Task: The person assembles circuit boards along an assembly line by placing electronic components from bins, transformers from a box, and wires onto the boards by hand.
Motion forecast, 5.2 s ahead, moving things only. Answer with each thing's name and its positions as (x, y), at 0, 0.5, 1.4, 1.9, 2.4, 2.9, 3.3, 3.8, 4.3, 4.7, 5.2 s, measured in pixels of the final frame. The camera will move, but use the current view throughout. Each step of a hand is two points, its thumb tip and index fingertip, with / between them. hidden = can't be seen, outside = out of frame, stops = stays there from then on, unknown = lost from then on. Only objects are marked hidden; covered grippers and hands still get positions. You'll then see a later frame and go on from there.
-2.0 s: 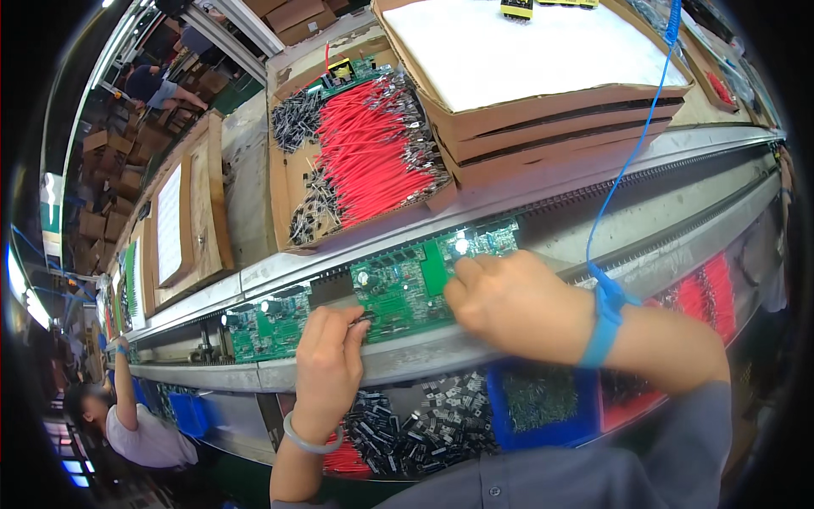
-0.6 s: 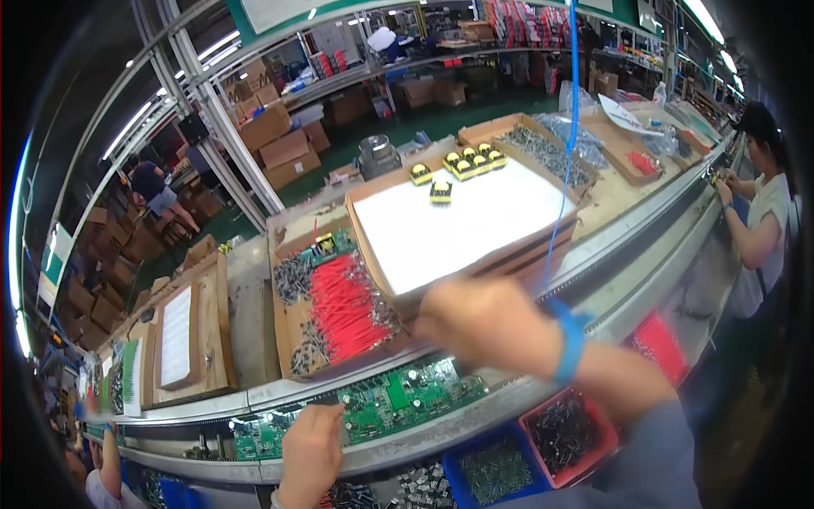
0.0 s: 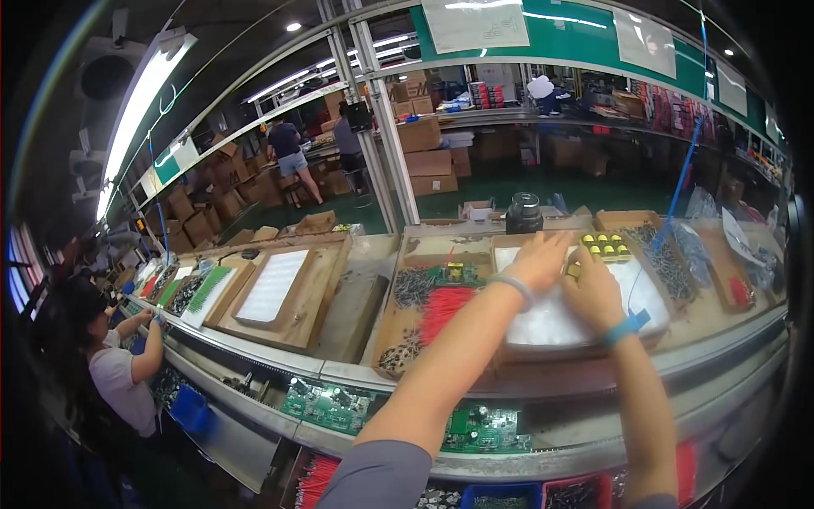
yellow and black transformer: (555, 246) (546, 249) (429, 420) stops
yellow and black transformer: (572, 270) (577, 263) (586, 250) (612, 222) (542, 375) (493, 424) stops
left hand: (561, 263)/(569, 231) (554, 251)/(544, 234) (415, 431)/(427, 412) (419, 436)/(431, 420) (417, 436)/(434, 421) (419, 436)/(434, 419) (422, 438)/(430, 420) (424, 435)/(433, 420) (422, 436)/(435, 419) (422, 434)/(434, 419) (420, 440)/(426, 434)
right hand: (569, 273)/(577, 257) (569, 271)/(584, 262) (582, 257)/(587, 237) (613, 229)/(614, 206) (544, 395)/(548, 353) (511, 437)/(499, 418) (506, 442)/(497, 425) (503, 448)/(498, 428) (507, 441)/(500, 428) stops

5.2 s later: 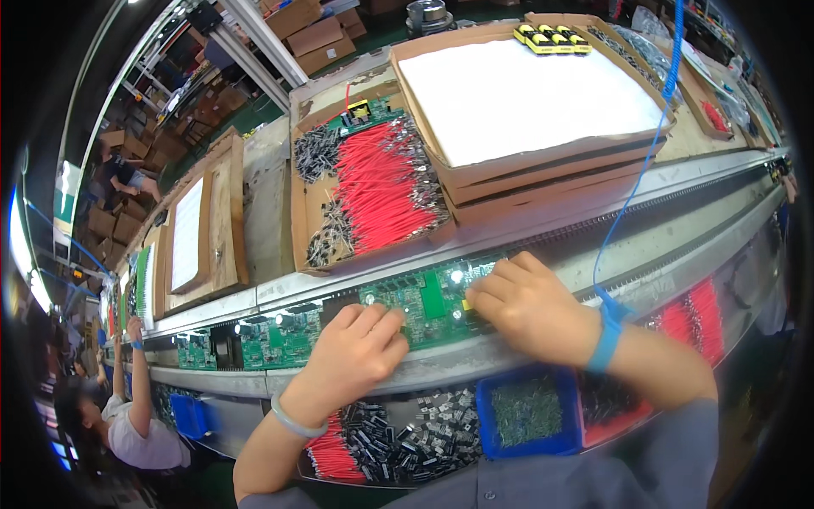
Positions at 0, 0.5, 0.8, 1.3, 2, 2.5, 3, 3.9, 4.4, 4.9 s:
red wire with metal terminal: hidden hidden hidden hidden (393, 195) (430, 255) (447, 256) (457, 257) stops
red wire with metal terminal: hidden hidden hidden hidden hidden (407, 249) hidden hidden (355, 286) (348, 285)
short red wire with metal terminal: hidden hidden hidden hidden hidden hidden hidden (549, 286) (515, 260) (498, 262)
left hand: (390, 347)/(393, 337) (384, 317)/(393, 308) (362, 183)/(374, 166) (347, 157)/(349, 151) (394, 241)/(403, 236) (443, 267)/(440, 263) (454, 267)/(452, 261) (441, 279)/(417, 268) (350, 301)/(357, 291) (362, 294)/(357, 288)
right hand: (497, 314)/(483, 301) (492, 312)/(479, 299) (529, 318)/(501, 284) (678, 336)/(675, 322) (677, 337)/(677, 329) (677, 340)/(679, 336) (676, 341)/(677, 336) (565, 305)/(576, 294) (508, 266)/(517, 257) (495, 268)/(508, 258)

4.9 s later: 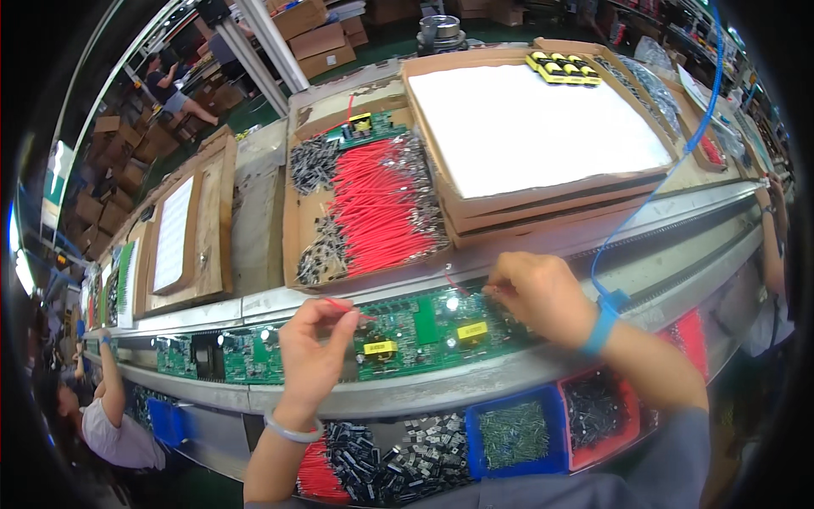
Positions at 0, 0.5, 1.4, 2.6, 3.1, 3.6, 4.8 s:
red wire with metal terminal: (341, 307) (358, 307) (349, 309) stops
short red wire with metal terminal: (493, 290) (475, 283) stops
short red wire with metal terminal: hidden hidden (404, 312) (378, 303) stops
short red wire: hidden hidden hidden (326, 377) (356, 351) (361, 348) (342, 354)
left hand: (353, 315)/(348, 309) (364, 311)/(360, 307) (320, 476)/(314, 472) (312, 390)/(309, 379) (337, 361)/(345, 351) (344, 360)/(351, 349) (318, 352)/(325, 328)
right hand: (489, 295)/(503, 286) (495, 314)/(524, 311) (423, 309)/(426, 302) (454, 325)/(442, 295) (691, 357)/(689, 337) (693, 354)/(691, 345) (476, 334)/(471, 323)

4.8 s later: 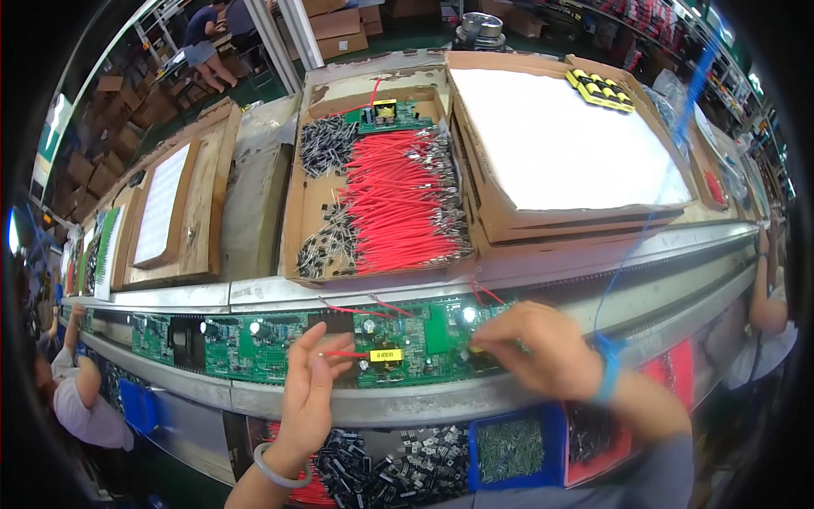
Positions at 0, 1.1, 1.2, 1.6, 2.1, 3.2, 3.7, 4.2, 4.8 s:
green circuit board: (440, 338) (453, 336) (488, 334) (623, 305) (720, 262) (720, 289) stops
green circuit board: (254, 346) (254, 346) (254, 346) (254, 346) (256, 344) (448, 332) stops
yellow and black transformer: (385, 356) (404, 353) (441, 349) (609, 315) (713, 267) (714, 276) stops
yellow and black transformer: (481, 346) (502, 339) (537, 334) (656, 302) (727, 263) (728, 273) stops
red wire with metal terminal: (478, 294) (499, 292) (529, 286) hidden hidden hidden hidden hidden hidden
red wire with metal terminal: (356, 310) (376, 308) (408, 304) hidden hidden hidden hidden hidden hidden
short red wire with metal terminal: (491, 294) (511, 290) (541, 285) hidden hidden hidden hidden hidden hidden
short red wire with metal terminal: (393, 308) (413, 303) (449, 300) hidden hidden hidden hidden hidden hidden
short red wire: (341, 355) (365, 354) (401, 351) hidden hidden hidden hidden hidden hidden
left hand: (316, 353)/(323, 325) (353, 360)/(355, 325) (385, 359)/(389, 320) (557, 357)/(535, 313) (210, 352)/(202, 338) (374, 384)/(357, 354) (403, 416)/(381, 376) (515, 469)/(519, 461) (523, 463)/(523, 457)
right hand: (491, 347)/(490, 335) (478, 415)/(485, 393) (458, 443)/(457, 411) (578, 360)/(586, 341) (701, 281)/(703, 282) (509, 466)/(506, 457) (508, 467)/(509, 459) (543, 383)/(533, 374) (523, 359)/(521, 353)

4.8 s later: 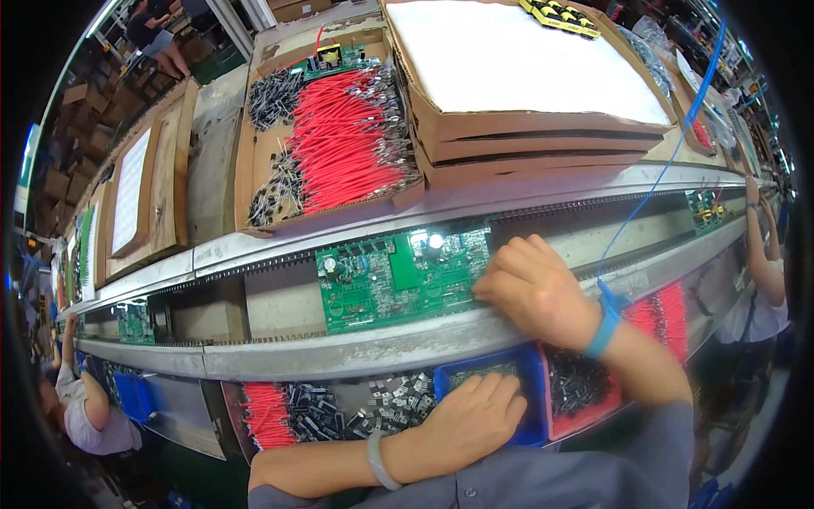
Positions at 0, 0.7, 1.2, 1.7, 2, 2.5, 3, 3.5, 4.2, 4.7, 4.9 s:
small black diode: hidden hidden hidden hidden hidden hidden hidden hidden (562, 380) (416, 361) (399, 352)
small black diode: hidden hidden hidden hidden hidden hidden hidden hidden (581, 378) (499, 266) (497, 264)
left hand: (505, 417)/(505, 409) (501, 417)/(509, 398) (503, 411)/(505, 397) (370, 345)/(380, 326) (357, 327)/(359, 317) (348, 342)/(362, 317) (356, 336)/(361, 314) (363, 330)/(367, 315) (548, 384)/(553, 373) (406, 370)/(418, 349) (388, 362)/(399, 341)
right hand: (493, 299)/(490, 292) (493, 307)/(496, 300) (543, 340)/(551, 326) (589, 380)/(596, 373) (587, 381)/(596, 372) (586, 377)/(597, 366) (593, 371)/(602, 364) (592, 374)/(601, 367) (584, 385)/(583, 372) (513, 284)/(511, 276) (515, 282)/(510, 278)

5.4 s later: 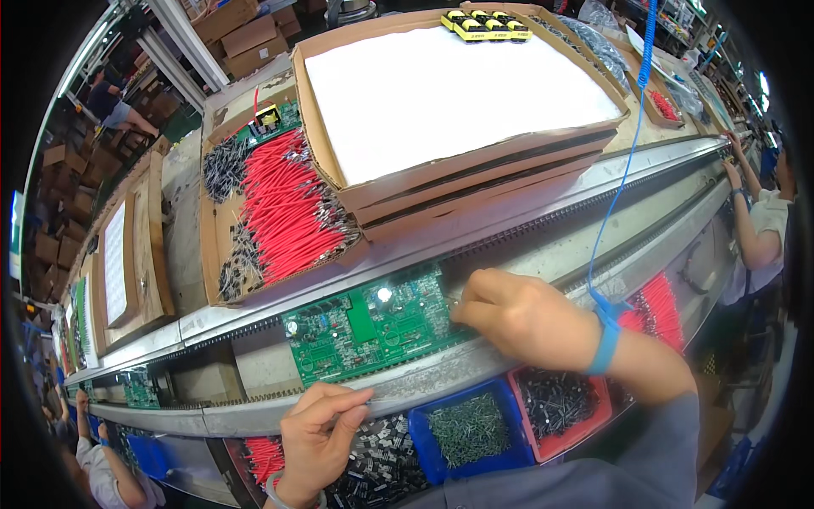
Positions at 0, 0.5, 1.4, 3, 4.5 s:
small black diode: (369, 400) (368, 400) (341, 375) (350, 354) hidden
left hand: (363, 409)/(368, 392) (363, 408)/(366, 390) (338, 381)/(330, 369) (342, 364)/(344, 353) (327, 372)/(347, 345)
right hand: (487, 325)/(473, 317) (485, 326)/(477, 319) (482, 329)/(477, 323) (233, 281)/(236, 279) (217, 290)/(214, 285)

